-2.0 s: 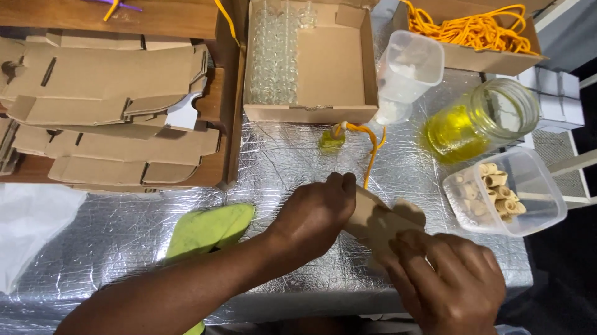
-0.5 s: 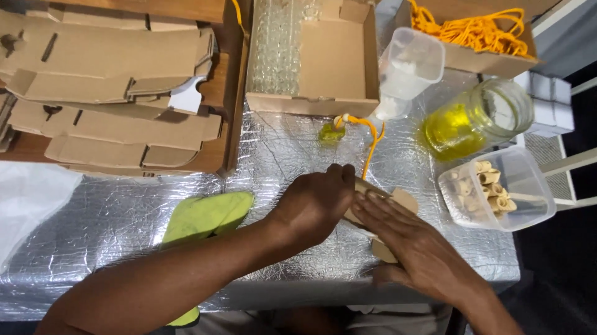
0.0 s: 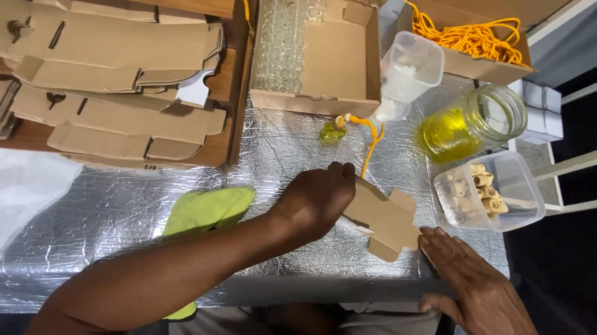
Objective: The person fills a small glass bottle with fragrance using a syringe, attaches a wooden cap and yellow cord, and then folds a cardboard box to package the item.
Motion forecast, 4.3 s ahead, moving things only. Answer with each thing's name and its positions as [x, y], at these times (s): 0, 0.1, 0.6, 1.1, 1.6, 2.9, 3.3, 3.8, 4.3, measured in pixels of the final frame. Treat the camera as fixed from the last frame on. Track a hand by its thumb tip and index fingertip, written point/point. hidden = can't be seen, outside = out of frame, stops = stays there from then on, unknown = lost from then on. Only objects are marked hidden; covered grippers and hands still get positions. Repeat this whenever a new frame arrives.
small folding cardboard box: [375, 214] [375, 213] [368, 200] [375, 213] [369, 199] [372, 201] [364, 200] stops
left hand: [320, 194]/[340, 189] [320, 193]/[340, 190] [330, 191]/[346, 178] [321, 190]/[344, 176] [328, 193]/[346, 175] [327, 195]/[340, 178] [329, 192]/[340, 178] [330, 190]/[339, 179] [328, 193]/[340, 174]
right hand: [416, 304]/[423, 240] [402, 292]/[417, 231] [353, 263]/[352, 195] [408, 299]/[428, 239] [350, 265]/[349, 202] [370, 217]/[370, 207] [366, 218]/[381, 190] [367, 217]/[378, 192] [350, 262]/[368, 204]

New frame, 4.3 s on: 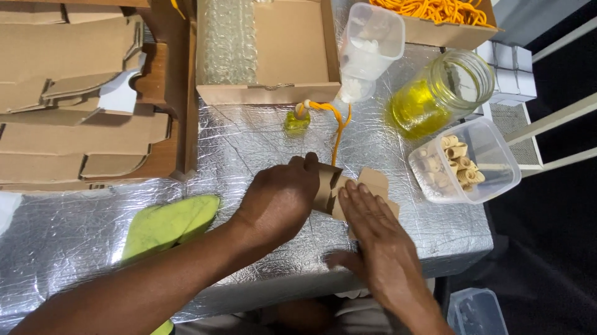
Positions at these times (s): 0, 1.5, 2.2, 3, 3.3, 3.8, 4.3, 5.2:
small folding cardboard box: [338, 193] [334, 192] [336, 194] [337, 187] [328, 160] [316, 150] [317, 148] [321, 155]
small fragrance bottle with wooden cap and yellow cord: [298, 120] [298, 120] [298, 120] [321, 106] [331, 117] [318, 141] [313, 143] [315, 156]
left hand: [299, 188]/[309, 166] [298, 187]/[307, 175] [287, 183]/[304, 175] [296, 165]/[293, 176] [292, 133]/[293, 148] [308, 122]/[311, 115] [312, 118]/[316, 106] [320, 134]/[323, 116]
right hand: [331, 255]/[341, 194] [326, 263]/[339, 189] [364, 194]/[366, 169] [325, 104]/[321, 83] [337, 111]/[329, 75] [329, 136]/[323, 120] [318, 124]/[310, 108] [326, 124]/[320, 117]

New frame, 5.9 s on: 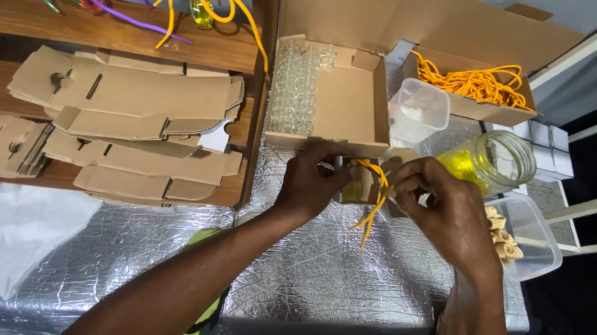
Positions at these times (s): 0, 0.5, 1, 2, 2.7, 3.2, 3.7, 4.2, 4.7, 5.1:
small folding cardboard box: [364, 181] [362, 182] [359, 183] [359, 185] [366, 179] [361, 185] [360, 181] [374, 179] [377, 171] [374, 169]
left hand: [352, 172]/[355, 155] [354, 168]/[356, 152] [355, 170]/[352, 155] [358, 170]/[355, 155] [348, 168]/[353, 151] [355, 171]/[355, 155] [350, 169]/[348, 153] [354, 168]/[355, 156] [351, 157]/[351, 147] [347, 159]/[349, 142]
right hand: [398, 194]/[398, 183] [388, 186]/[391, 188] [374, 183]/[367, 178] [372, 181]/[371, 180] [382, 199]/[382, 188] [379, 182]/[374, 176] [372, 181]/[363, 179] [440, 155]/[436, 139] [434, 154]/[436, 144] [409, 185]/[406, 140]

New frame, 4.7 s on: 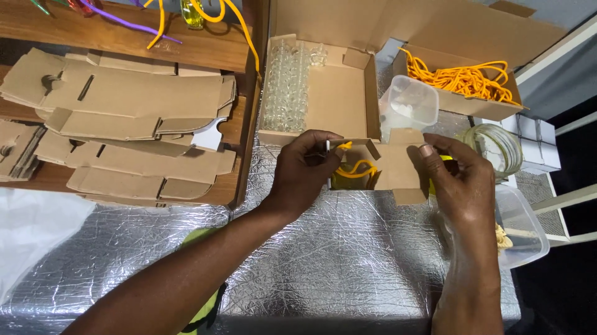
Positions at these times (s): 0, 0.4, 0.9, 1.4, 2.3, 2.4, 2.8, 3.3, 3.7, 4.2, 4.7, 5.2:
small folding cardboard box: [368, 166] [365, 163] [355, 175] [361, 172] [351, 176] [352, 177] [359, 177] [362, 176] [348, 175] [353, 169] [341, 176] [340, 177]
small fragrance bottle with wooden cap and yellow cord: [348, 178] [344, 177] [343, 185] [344, 185] [344, 188] [344, 189] [345, 190] [343, 188] hidden hidden hidden hidden
left hand: [342, 153]/[342, 143] [338, 154]/[340, 137] [342, 161]/[347, 145] [340, 160]/[351, 146] [340, 169]/[352, 143] [337, 170]/[352, 145] [341, 165]/[347, 163] [345, 163]/[349, 149] [342, 163]/[347, 144] [330, 150]/[344, 129] [322, 150]/[347, 139] [319, 150]/[345, 139]
right hand: [423, 148]/[425, 138] [399, 177]/[396, 135] [348, 214]/[364, 138] [363, 208]/[375, 143] [346, 215]/[356, 145] [345, 215]/[356, 148] [355, 210]/[368, 151] [358, 209]/[373, 148] [351, 206]/[352, 145] [349, 202]/[365, 140] [330, 207]/[344, 158] [330, 202]/[336, 163]

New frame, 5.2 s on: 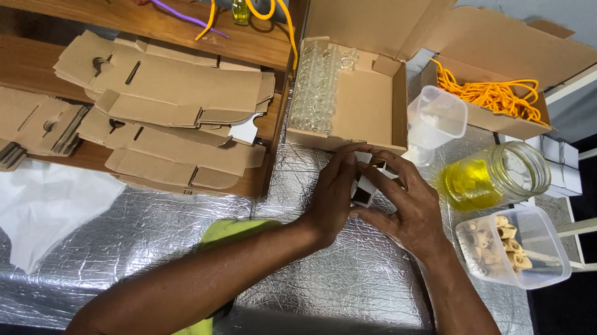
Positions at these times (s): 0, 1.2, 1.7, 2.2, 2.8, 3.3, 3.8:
left hand: [349, 152]/[374, 144] [346, 148]/[369, 146] [349, 150]/[369, 149] [350, 154]/[370, 151] [349, 150]/[370, 146] [369, 159]/[382, 148] [394, 174]/[387, 145]
right hand: [353, 204]/[364, 167] [351, 205]/[357, 166] [356, 203]/[361, 177] [356, 205]/[358, 179] [357, 205]/[377, 177] [355, 200]/[382, 161] [373, 196]/[410, 130]

